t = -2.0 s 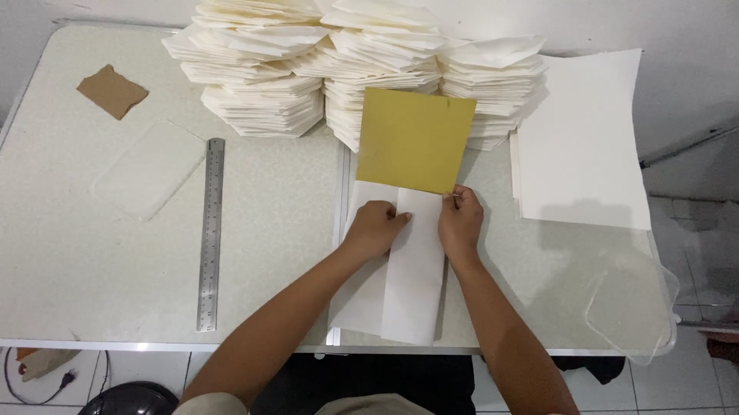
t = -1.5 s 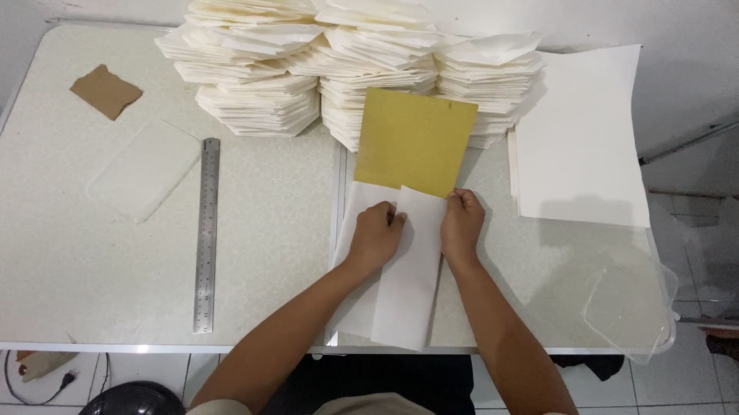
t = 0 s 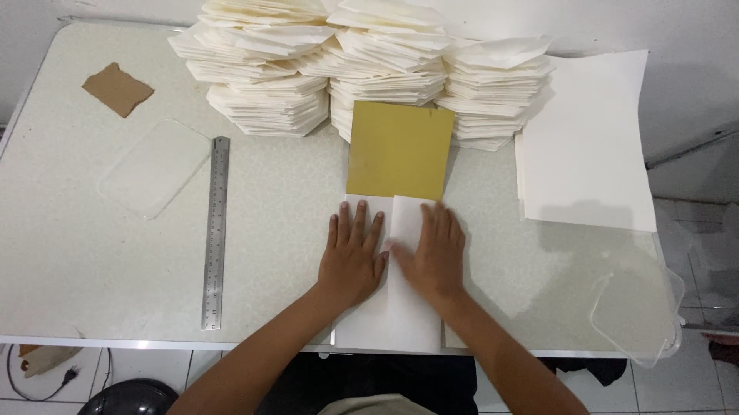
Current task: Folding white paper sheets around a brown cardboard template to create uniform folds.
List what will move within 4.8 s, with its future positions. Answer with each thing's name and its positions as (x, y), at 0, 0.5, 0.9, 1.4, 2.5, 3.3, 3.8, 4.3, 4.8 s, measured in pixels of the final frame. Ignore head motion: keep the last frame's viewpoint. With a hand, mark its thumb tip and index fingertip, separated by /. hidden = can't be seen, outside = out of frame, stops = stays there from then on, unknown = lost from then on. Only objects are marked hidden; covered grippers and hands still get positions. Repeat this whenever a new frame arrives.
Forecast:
right hand: (395, 242)/(423, 207) (425, 235)/(436, 191) (491, 230)/(502, 201) (436, 273)/(432, 263) (420, 295)/(423, 302) (447, 292)/(428, 275) (451, 289)/(460, 259) (479, 259)/(513, 236) (403, 243)/(398, 224)

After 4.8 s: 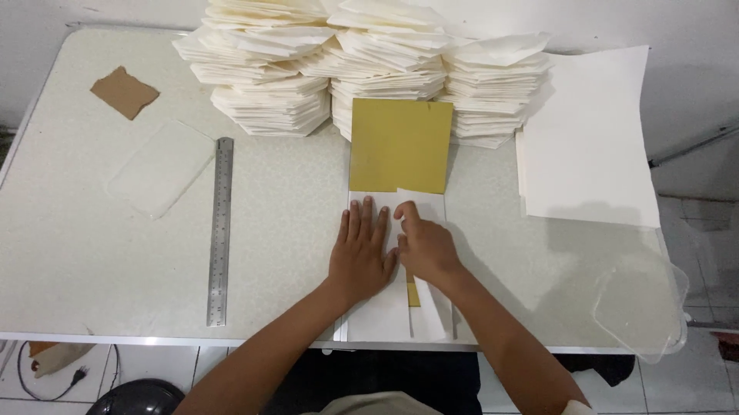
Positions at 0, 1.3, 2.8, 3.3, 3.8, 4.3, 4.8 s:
white paper sheet being folded: (397, 270) (399, 267) (397, 251) stops
yellow-brown cardboard template: (400, 150) (404, 147) (403, 134) stops
left hand: (395, 249)/(386, 212) (407, 257)/(399, 214) (391, 288)/(407, 290) (414, 244)/(409, 200) (421, 275)/(411, 200) stops
right hand: (405, 239)/(400, 220) (413, 245)/(408, 236) (399, 248)/(393, 218) (414, 260)/(408, 222) (433, 323)/(428, 238) (423, 266)/(427, 220) (417, 212)/(423, 183)

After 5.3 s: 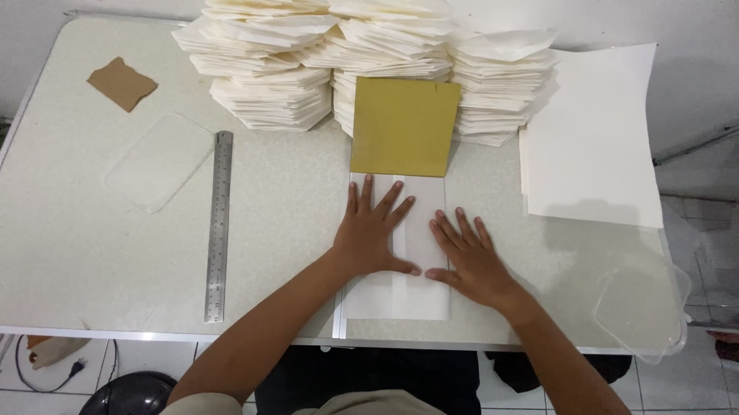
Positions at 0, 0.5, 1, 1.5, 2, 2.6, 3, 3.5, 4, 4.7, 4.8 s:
white paper sheet being folded: (397, 247) (399, 247) (398, 247) (398, 249) (401, 248) (404, 248) (410, 279) (411, 286) (402, 290) stops
yellow-brown cardboard template: (404, 129) (404, 129) (404, 129) (404, 129) (404, 129) (407, 137) (404, 199) stops
right hand: (426, 269)/(431, 223) (458, 301)/(438, 284) (449, 312)/(441, 318) (399, 236)/(395, 220) (413, 231)/(392, 208) (461, 154)/(443, 152) (432, 194)/(431, 184) (413, 204)/(414, 187) (412, 205)/(413, 191) (406, 239)/(407, 224) (400, 291)/(403, 264)

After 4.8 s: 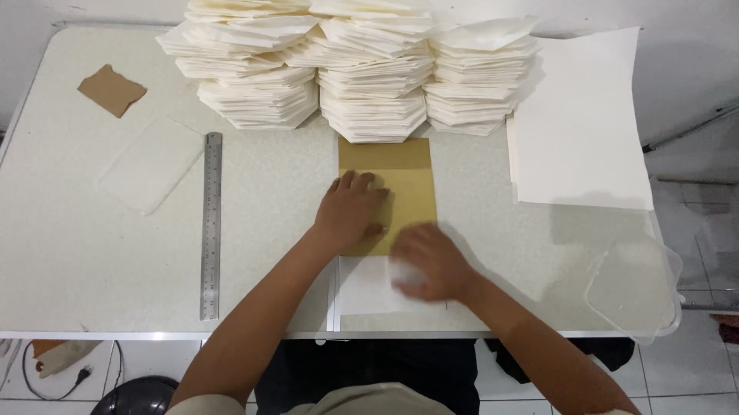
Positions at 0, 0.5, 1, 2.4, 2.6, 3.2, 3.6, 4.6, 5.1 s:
white paper sheet being folded: (388, 282) (388, 282) (392, 282) (384, 269) (383, 268) (390, 262) (391, 263) (396, 259) (400, 257)
left hand: (382, 229)/(383, 195) (382, 231)/(386, 193) (384, 229)/(385, 196) (404, 223)/(402, 223) (393, 227)/(392, 228) (396, 217)/(396, 222) (395, 218)/(394, 218) (403, 212)/(394, 220) (401, 207)/(391, 219)
right hand: (393, 283)/(395, 257) (377, 357)/(392, 308) (369, 358)/(388, 299) (359, 323)/(393, 261) (359, 319)/(392, 256) (421, 233)/(417, 217) (401, 236)/(402, 212) (408, 213)/(406, 221) (410, 206)/(410, 218)

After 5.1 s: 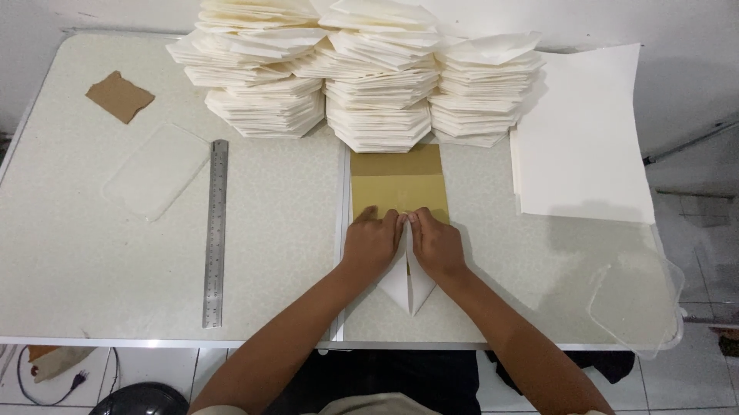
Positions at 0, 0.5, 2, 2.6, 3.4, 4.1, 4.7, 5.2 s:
left hand: (405, 218)/(394, 229) (396, 219)/(384, 227) (400, 209)/(376, 200) (400, 210)/(376, 201) (402, 210)/(376, 204) (397, 208)/(379, 207) (392, 206)/(379, 207) (398, 209)/(379, 206)
right hand: (413, 216)/(413, 228) (413, 214)/(420, 225) (439, 263)/(453, 253) (413, 282)/(435, 253) (406, 244)/(427, 226) (403, 231)/(423, 215) (402, 220)/(423, 212) (411, 212)/(422, 214)

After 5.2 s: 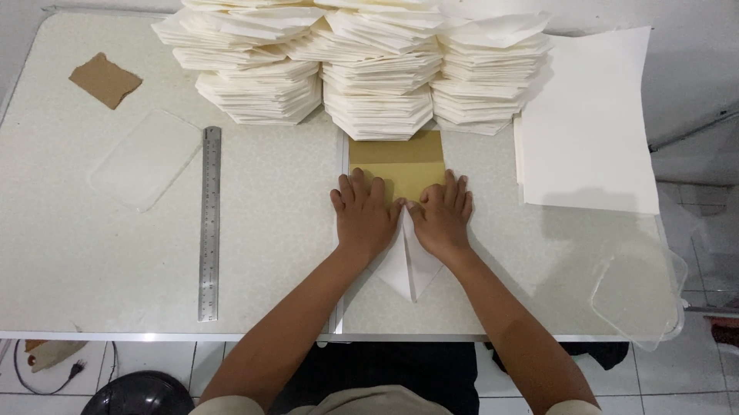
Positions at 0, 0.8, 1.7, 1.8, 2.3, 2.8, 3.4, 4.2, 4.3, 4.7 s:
left hand: (399, 199)/(379, 195) (400, 198)/(376, 191) (390, 200)/(372, 193) (388, 201)/(371, 195) (363, 244)/(352, 222) (372, 243)/(368, 231) (389, 222)/(385, 218) (387, 244)/(387, 243) (387, 247)/(388, 244) (391, 251)/(387, 249)
right hand: (412, 202)/(423, 204) (378, 272)/(407, 219) (376, 262)/(393, 205) (377, 257)/(394, 200) (383, 254)/(397, 199) (399, 246)/(412, 225) (408, 225)/(413, 223) (409, 251)/(412, 245) (408, 249)/(411, 245) (401, 256)/(407, 253)

